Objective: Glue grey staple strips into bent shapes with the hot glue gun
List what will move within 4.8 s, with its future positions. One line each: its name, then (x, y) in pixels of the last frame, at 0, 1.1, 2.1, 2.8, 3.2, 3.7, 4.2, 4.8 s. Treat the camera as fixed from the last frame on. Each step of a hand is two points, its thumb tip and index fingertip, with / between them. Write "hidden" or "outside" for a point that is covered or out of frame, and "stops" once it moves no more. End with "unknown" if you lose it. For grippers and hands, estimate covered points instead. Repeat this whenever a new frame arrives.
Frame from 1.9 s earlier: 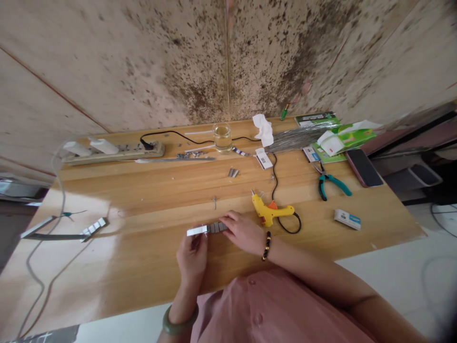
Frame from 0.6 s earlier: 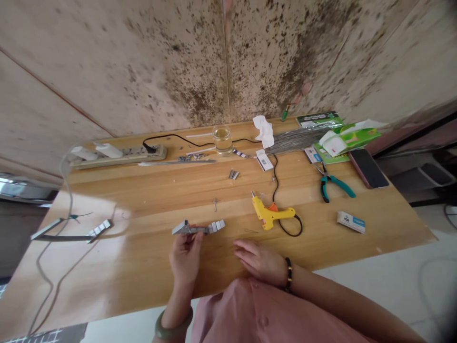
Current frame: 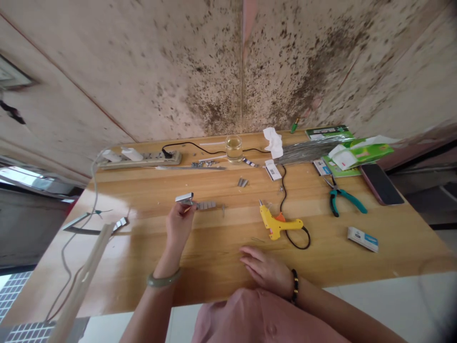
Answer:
L-shaped grey staple strip: (186, 199) (189, 192) (188, 194) (183, 195) (179, 196) (196, 233) (204, 242) (201, 242)
wide segmented grey staple piece: (206, 206) (204, 199) (204, 201) (202, 202) (204, 206) (223, 243) (225, 248) (222, 247)
left hand: (194, 206)/(193, 202) (194, 199)/(194, 196) (193, 199)/(193, 196) (192, 201)/(191, 198) (191, 204)/(190, 200) (208, 241)/(208, 235) (215, 249)/(214, 243) (214, 248)/(215, 243)
right hand: (249, 266)/(238, 261) (249, 265)/(239, 261) (249, 265)/(239, 261) (249, 265)/(239, 261) (249, 265)/(239, 261) (246, 260)/(239, 256) (228, 257)/(225, 242) (227, 253)/(226, 246)

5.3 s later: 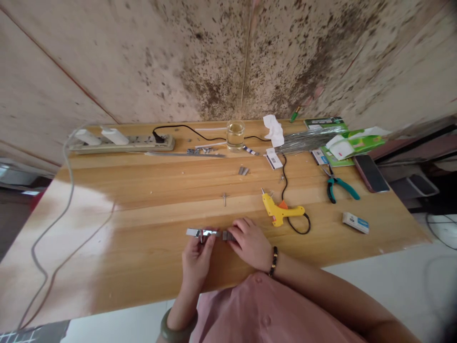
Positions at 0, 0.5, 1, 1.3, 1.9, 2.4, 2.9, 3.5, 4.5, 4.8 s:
L-shaped grey staple strip: (199, 233) (201, 231) (201, 228) (200, 229) (193, 209) (210, 186) (205, 180) (205, 181) (202, 186) (202, 186)
wide segmented grey staple piece: (226, 235) (234, 236) stops
yellow hot glue gun: (276, 211) (276, 211) (276, 211) (276, 211) (273, 208) (251, 218) (254, 219) (255, 220) (259, 206) (258, 207)
left hand: (213, 236)/(212, 230) (216, 236)/(214, 231) (217, 237)/(215, 229) (216, 239)/(214, 230) (204, 225)/(201, 217) (208, 198)/(210, 198) (204, 195)/(208, 197) (203, 195)/(204, 192) (225, 243)/(226, 224) (224, 240)/(228, 236)
right hand: (230, 242)/(229, 234) (251, 259)/(243, 246) (260, 266)/(249, 261) (274, 256)/(263, 251) (287, 213)/(279, 202) (258, 220)/(251, 213) (258, 219)/(253, 213) (258, 222)/(253, 213) (260, 214)/(258, 205) (260, 213)/(258, 204)

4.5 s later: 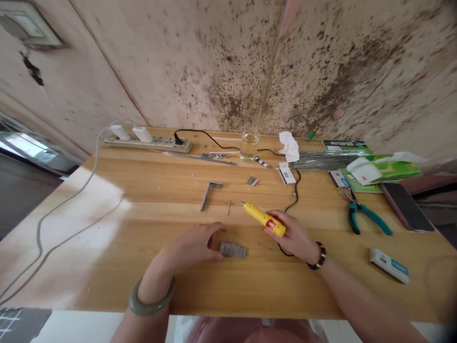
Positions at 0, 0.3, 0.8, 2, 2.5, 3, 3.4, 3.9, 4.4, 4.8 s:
wide segmented grey staple piece: (233, 251) (234, 250) (238, 224) (237, 212) stops
yellow hot glue gun: (266, 220) (264, 221) (269, 218) (255, 232) stops
left hand: (221, 256)/(227, 235) (221, 252)/(226, 248) (228, 229)/(229, 224) (230, 220)/(230, 217) (231, 221)/(230, 217) (231, 221)/(230, 217) (231, 221)/(230, 217) (232, 221)/(231, 216) (231, 221)/(230, 216) (230, 224)/(225, 218)
right hand: (266, 229)/(265, 218) (266, 228)/(265, 217) (269, 228)/(266, 222) (260, 243)/(256, 231) stops

